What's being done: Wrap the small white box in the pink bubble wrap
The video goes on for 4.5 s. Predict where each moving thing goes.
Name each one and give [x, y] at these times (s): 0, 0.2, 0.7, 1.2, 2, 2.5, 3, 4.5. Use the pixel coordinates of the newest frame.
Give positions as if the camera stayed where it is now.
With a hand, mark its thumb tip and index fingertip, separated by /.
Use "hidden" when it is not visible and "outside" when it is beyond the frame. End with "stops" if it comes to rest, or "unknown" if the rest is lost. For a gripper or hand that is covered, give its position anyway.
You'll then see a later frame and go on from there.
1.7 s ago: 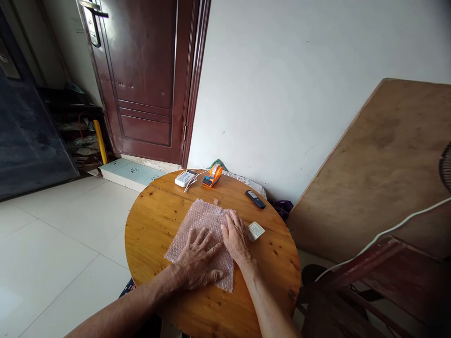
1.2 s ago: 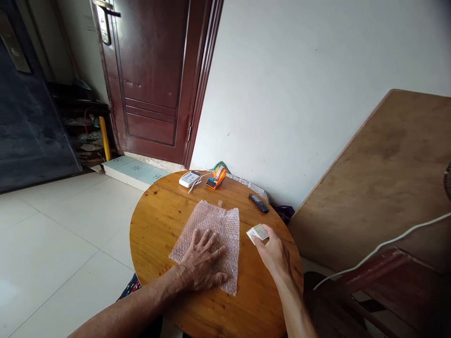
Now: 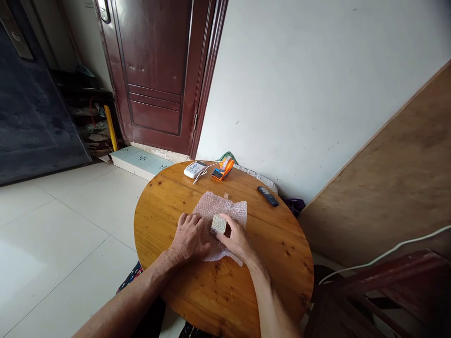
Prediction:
pink bubble wrap sheet: [219, 227] [219, 229] [219, 229] [217, 231] [222, 221] [223, 225] [222, 219] [227, 222]
left hand: [208, 244]/[207, 224] [208, 244]/[208, 224] [204, 242]/[207, 220] [199, 254]/[202, 259] [215, 220]/[216, 216] [212, 221]/[215, 223] [213, 219]/[214, 219] [215, 227]/[219, 232]
right hand: [221, 234]/[218, 214] [220, 234]/[218, 214] [219, 236]/[217, 219] [227, 224]/[227, 209] [228, 223]/[228, 226] [227, 223]/[227, 225] [219, 228]/[214, 227] [233, 230]/[227, 213]

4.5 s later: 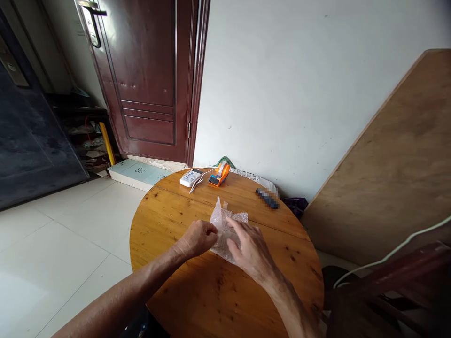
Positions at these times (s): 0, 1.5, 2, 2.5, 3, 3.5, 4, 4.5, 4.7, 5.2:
pink bubble wrap sheet: [226, 231] [225, 234] [221, 231] [222, 234] [221, 236] [222, 234] [222, 233] [222, 233] [224, 229] [221, 241]
left hand: [214, 237]/[218, 242] [218, 246]/[219, 249] [215, 245]/[219, 225] [217, 244]/[220, 230] [215, 247]/[220, 228] [217, 247]/[224, 241] [216, 248]/[226, 238] [217, 246]/[225, 241] [216, 245]/[223, 243] [213, 242]/[211, 228]
right hand: [232, 239]/[225, 221] [223, 230]/[225, 226] [223, 243]/[221, 224] [231, 243]/[228, 220] [228, 224]/[220, 228] [228, 221]/[229, 208] [220, 218]/[224, 217] [219, 217]/[220, 215] [220, 217]/[222, 218] [223, 239]/[220, 240]

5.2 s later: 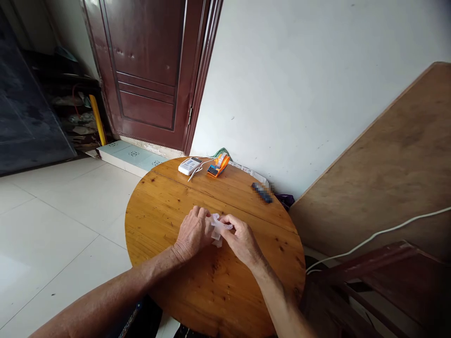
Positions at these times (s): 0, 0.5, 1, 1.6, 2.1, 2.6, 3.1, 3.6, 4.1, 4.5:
pink bubble wrap sheet: [218, 229] [214, 239] [216, 239] [216, 234] stops
left hand: [210, 229]/[209, 216] [208, 236]/[211, 228] [211, 238]/[215, 231] [212, 229]/[212, 228] [219, 227]/[213, 213] [221, 225]/[220, 221] stops
right hand: [221, 227]/[219, 228] [218, 245]/[214, 237] [222, 246]/[215, 235] [219, 241]/[217, 228] [221, 215]/[218, 221] [223, 214]/[218, 216] [225, 223]/[221, 219] [218, 230]/[217, 213] [224, 216]/[222, 223] [219, 216]/[219, 223]

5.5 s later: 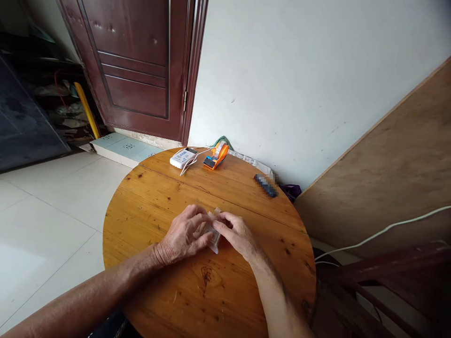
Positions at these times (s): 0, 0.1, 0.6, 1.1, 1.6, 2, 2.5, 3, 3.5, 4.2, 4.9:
right hand: [213, 222]/[211, 222] [215, 219]/[211, 222] [215, 209]/[214, 218] [216, 214]/[207, 217] [217, 214]/[209, 215] [217, 215]/[211, 218] [217, 222]/[212, 224] [218, 225]/[214, 232] [217, 225]/[213, 231] [232, 214]/[229, 219] [221, 220]/[214, 213]

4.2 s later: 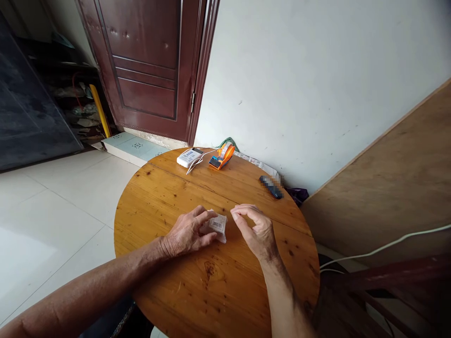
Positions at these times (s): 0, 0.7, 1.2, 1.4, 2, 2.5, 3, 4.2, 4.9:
left hand: [215, 234]/[218, 216] [213, 233]/[216, 225] [212, 233]/[214, 228] [215, 234]/[216, 229] [215, 232]/[216, 227] [215, 232]/[219, 223] [215, 232]/[222, 221] [217, 232]/[218, 223] [216, 232]/[218, 223]
right hand: [237, 212]/[233, 217] [225, 218]/[219, 211] [227, 209]/[226, 204] [220, 204]/[220, 199] [221, 207]/[219, 198] [223, 219]/[215, 211] [226, 225]/[217, 214] [230, 223]/[222, 217] [229, 225]/[216, 219]

